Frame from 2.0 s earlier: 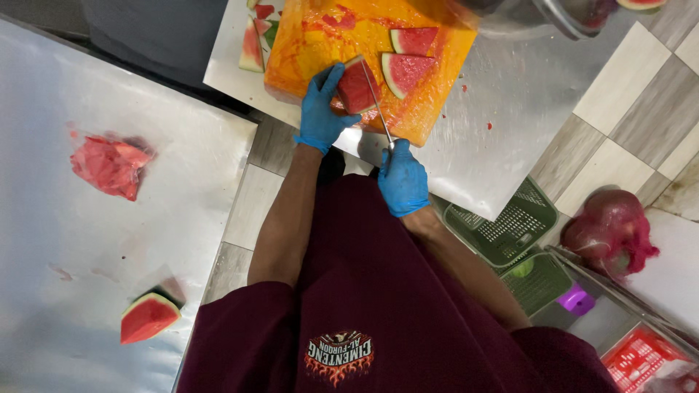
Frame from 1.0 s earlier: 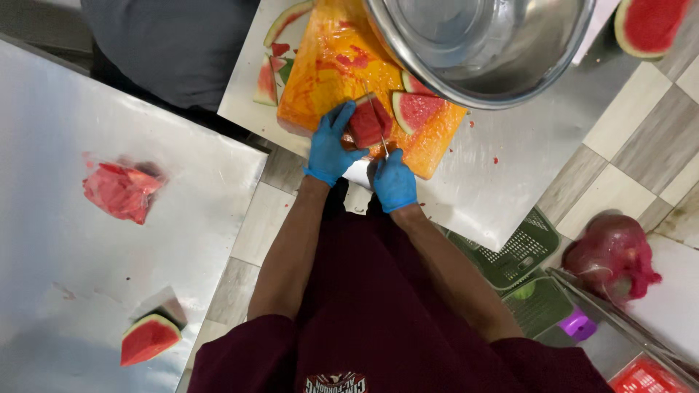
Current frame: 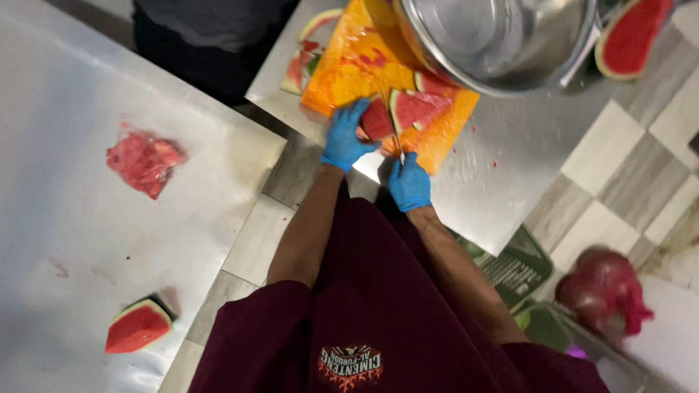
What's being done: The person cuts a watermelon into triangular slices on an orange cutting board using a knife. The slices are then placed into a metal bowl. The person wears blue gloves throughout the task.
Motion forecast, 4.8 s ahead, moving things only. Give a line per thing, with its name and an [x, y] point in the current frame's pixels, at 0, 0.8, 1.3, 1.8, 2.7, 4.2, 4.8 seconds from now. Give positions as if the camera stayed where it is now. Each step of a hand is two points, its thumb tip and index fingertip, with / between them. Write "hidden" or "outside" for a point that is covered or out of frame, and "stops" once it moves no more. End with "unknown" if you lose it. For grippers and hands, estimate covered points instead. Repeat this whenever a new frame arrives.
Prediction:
red-handled knife: [394, 129] [391, 130] [387, 131] [384, 112] [385, 140] [371, 117] [374, 140]
watermelon chunk: [376, 119] [375, 117] [375, 120] [368, 117] [369, 123] [360, 125] [356, 124]
left hand: [384, 143]/[371, 91] [381, 139]/[372, 88] [380, 142]/[370, 91] [378, 138]/[369, 88] [379, 144]/[368, 97] [374, 145]/[358, 99] [374, 144]/[358, 98]
right hand: [392, 153]/[405, 147] [390, 170]/[401, 170] [385, 165]/[397, 163] [374, 131]/[385, 127] [386, 179]/[395, 178] [367, 146]/[377, 138] [379, 180]/[390, 181]

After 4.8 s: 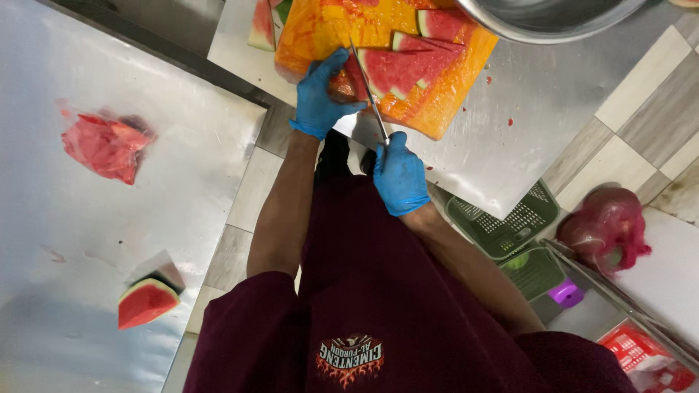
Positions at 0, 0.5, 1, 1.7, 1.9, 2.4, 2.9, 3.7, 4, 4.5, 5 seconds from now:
red-handled knife: [371, 98] [369, 96] [367, 83] [366, 82] [364, 78] [361, 65] [369, 80] [550, 95] stops
bunch of watermelon slices: [404, 68] [404, 68] [404, 68] [404, 68] [404, 68] [404, 68] [404, 68] [399, 61] [370, 67] [372, 69] [353, 70]
left hand: [372, 101]/[349, 43] [371, 101]/[350, 46] [371, 97]/[348, 48] [371, 99]/[346, 47] [370, 98]/[346, 47] [369, 98]/[348, 45] [365, 95]/[346, 35] [404, 100]/[339, 17] [390, 93]/[326, 17] [398, 94]/[346, 28] [369, 92]/[326, 52]
right hand: [379, 145]/[392, 144] [379, 141]/[391, 143] [374, 136]/[387, 135] [365, 130]/[378, 125] [363, 122]/[377, 118] [365, 116]/[382, 116] [368, 118]/[378, 111] [428, 56]/[437, 21] [388, 81]/[402, 30] [401, 59]/[396, 51] [406, 38]/[446, 12]

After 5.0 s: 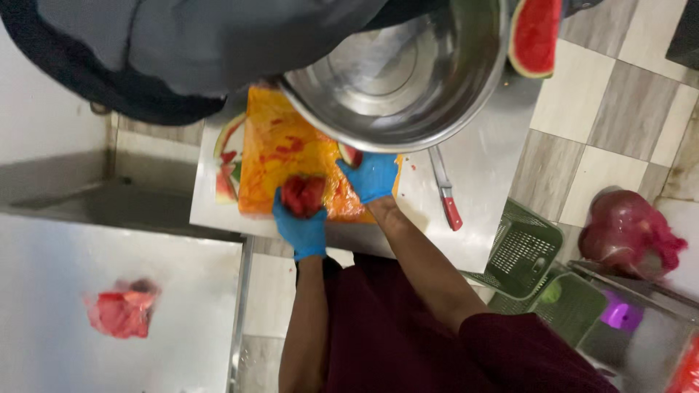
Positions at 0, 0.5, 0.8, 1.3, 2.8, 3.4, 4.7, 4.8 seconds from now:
red-handled knife: [444, 188] [444, 188] [444, 188] hidden [398, 267] [401, 240] [349, 196] [350, 196]
bunch of watermelon slices: [303, 195] [306, 203] [385, 160] [396, 34] hidden hidden hidden hidden
triangular watermelon slice: [351, 155] [417, 202] [454, 184] [431, 29] hidden hidden hidden hidden
thick watermelon wedge: hidden hidden hidden hidden outside [250, 327] [320, 192] [321, 192]
left hand: [323, 206]/[279, 188] [322, 231]/[299, 192] [391, 188]/[373, 146] [421, 10]/[419, 15] outside [279, 329]/[232, 306] [330, 211]/[299, 173] [330, 211]/[299, 174]
right hand: [336, 162]/[360, 136] [438, 202]/[416, 178] [477, 159]/[446, 157] outside [431, 278]/[436, 268] [411, 264]/[417, 256] [366, 229]/[373, 221] [367, 229]/[374, 222]

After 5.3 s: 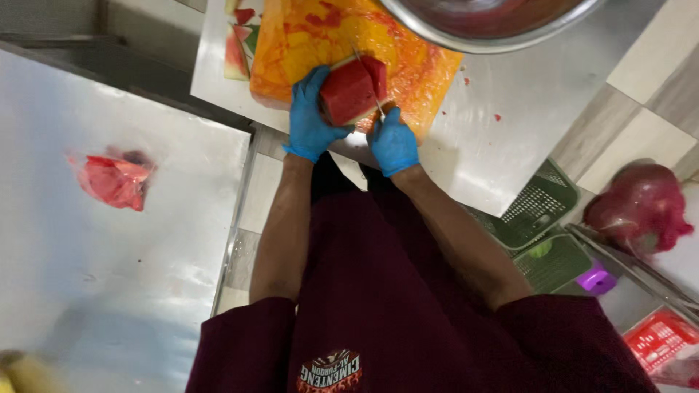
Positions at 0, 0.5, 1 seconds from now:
right hand: [372, 117]/[387, 107] [376, 117]/[392, 112] [384, 144]/[396, 139]

